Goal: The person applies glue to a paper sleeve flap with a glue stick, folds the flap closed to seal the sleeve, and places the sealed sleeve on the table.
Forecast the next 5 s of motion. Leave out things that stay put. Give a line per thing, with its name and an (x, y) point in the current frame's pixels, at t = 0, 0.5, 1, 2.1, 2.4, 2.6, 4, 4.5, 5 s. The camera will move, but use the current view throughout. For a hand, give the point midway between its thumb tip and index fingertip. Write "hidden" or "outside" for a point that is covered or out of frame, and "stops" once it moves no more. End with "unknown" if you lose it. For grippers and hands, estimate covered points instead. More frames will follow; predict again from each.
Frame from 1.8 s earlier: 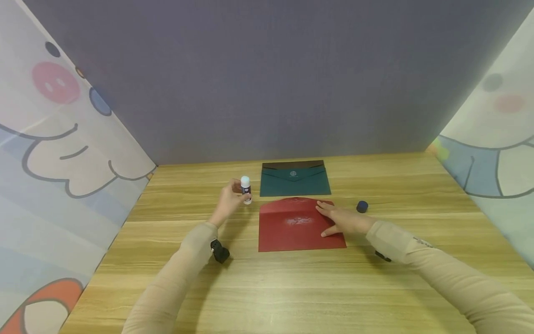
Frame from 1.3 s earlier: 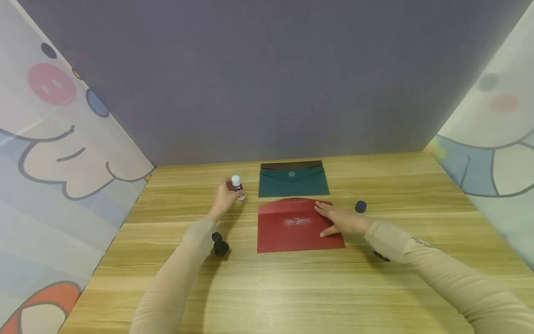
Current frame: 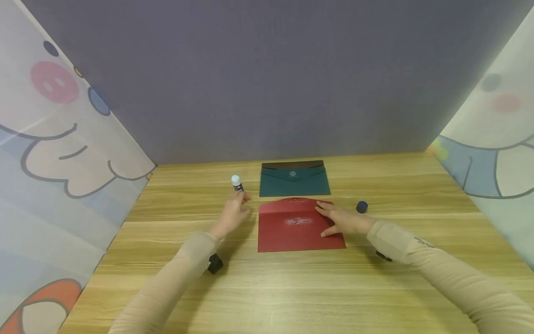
left hand: (248, 207) (268, 219) (270, 214) (273, 231) stops
right hand: (320, 225) (319, 223) (320, 216) (322, 231) (312, 227) (294, 230) (318, 232) (299, 236) (288, 236)

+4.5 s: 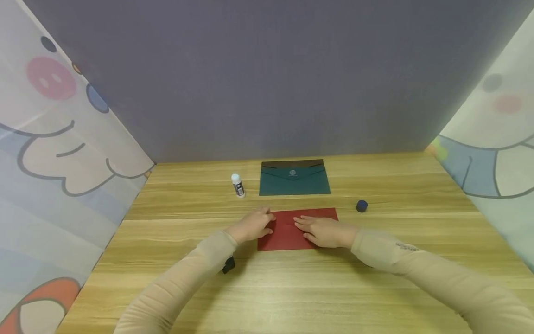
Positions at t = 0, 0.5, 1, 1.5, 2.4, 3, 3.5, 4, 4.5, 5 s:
red paper envelope: (300, 229) (300, 228) (300, 229) (300, 229) (300, 229) (300, 222) (296, 198) (295, 191) stops
left hand: (273, 230) (274, 229) (267, 226) (253, 226) (256, 234) (257, 229) (255, 203) (258, 196) stops
right hand: (299, 235) (288, 235) (307, 218) (341, 219) (349, 226) (346, 226) (338, 200) (331, 192) stops

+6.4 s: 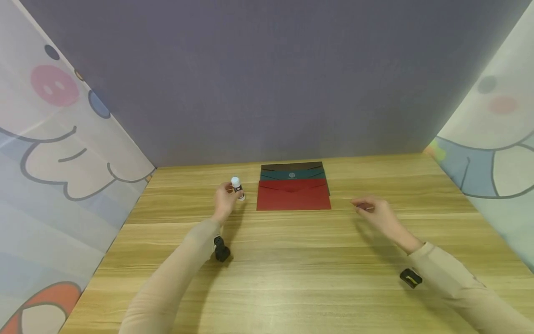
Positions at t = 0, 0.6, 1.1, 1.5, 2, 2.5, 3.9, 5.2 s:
white and blue glue stick: (238, 188) (239, 187) (253, 188) (264, 190) (276, 195) (278, 199) (282, 201) (282, 200)
left hand: (235, 188) (238, 187) (252, 188) (263, 189) (273, 194) (276, 198) stops
right hand: (358, 208) (356, 210) (339, 209) (315, 207) (295, 204) (294, 205) (296, 207) (299, 206)

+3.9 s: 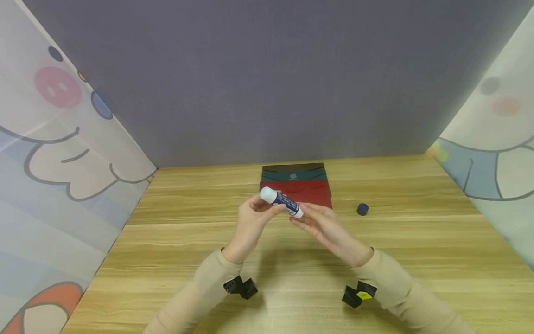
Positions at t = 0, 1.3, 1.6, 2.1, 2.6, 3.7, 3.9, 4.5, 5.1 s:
white and blue glue stick: (283, 202) (283, 201) (283, 203) (284, 205) (282, 203) (268, 206) (265, 208) (264, 214) (266, 220)
left hand: (282, 201) (280, 199) (280, 202) (281, 203) (281, 201) (268, 204) (268, 205) (269, 217) (273, 223)
right hand: (297, 208) (300, 207) (298, 211) (302, 213) (299, 221) (346, 207) (356, 205) (364, 209) (363, 210)

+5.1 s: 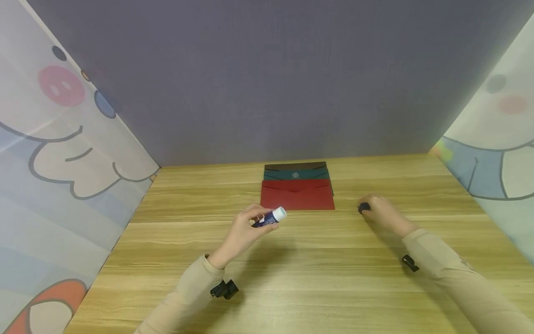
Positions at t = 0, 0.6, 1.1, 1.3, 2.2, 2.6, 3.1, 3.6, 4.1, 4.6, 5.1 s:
white and blue glue stick: (268, 219) (275, 223) (281, 228) (283, 229) (285, 231) (286, 232) (287, 233) (288, 234) (289, 230) (271, 216) (248, 204)
dark blue glue cap: (364, 208) (335, 203) (315, 218) (311, 222) (309, 226) (308, 227) (309, 229) (308, 230) (310, 227) (286, 208) (245, 193)
left hand: (276, 222) (283, 227) (290, 232) (291, 234) (294, 236) (295, 237) (296, 239) (297, 239) (299, 235) (279, 218) (247, 203)
right hand: (365, 209) (337, 206) (317, 223) (313, 227) (312, 233) (311, 235) (311, 236) (310, 237) (310, 234) (317, 231) (331, 236)

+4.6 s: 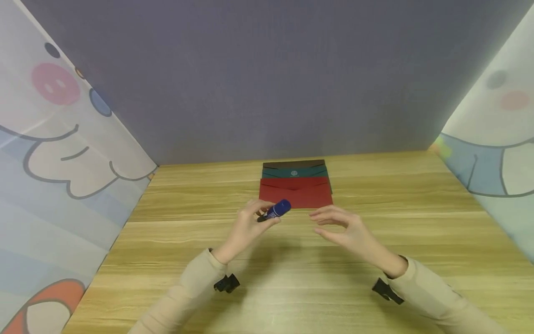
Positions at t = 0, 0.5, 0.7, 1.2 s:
white and blue glue stick: (270, 214) (246, 203) (242, 203) (244, 208)
dark blue glue cap: (283, 207) (243, 191) (238, 192) (240, 199)
left hand: (277, 217) (245, 201) (240, 202) (241, 208)
right hand: (315, 229) (329, 234) (331, 236) (333, 236)

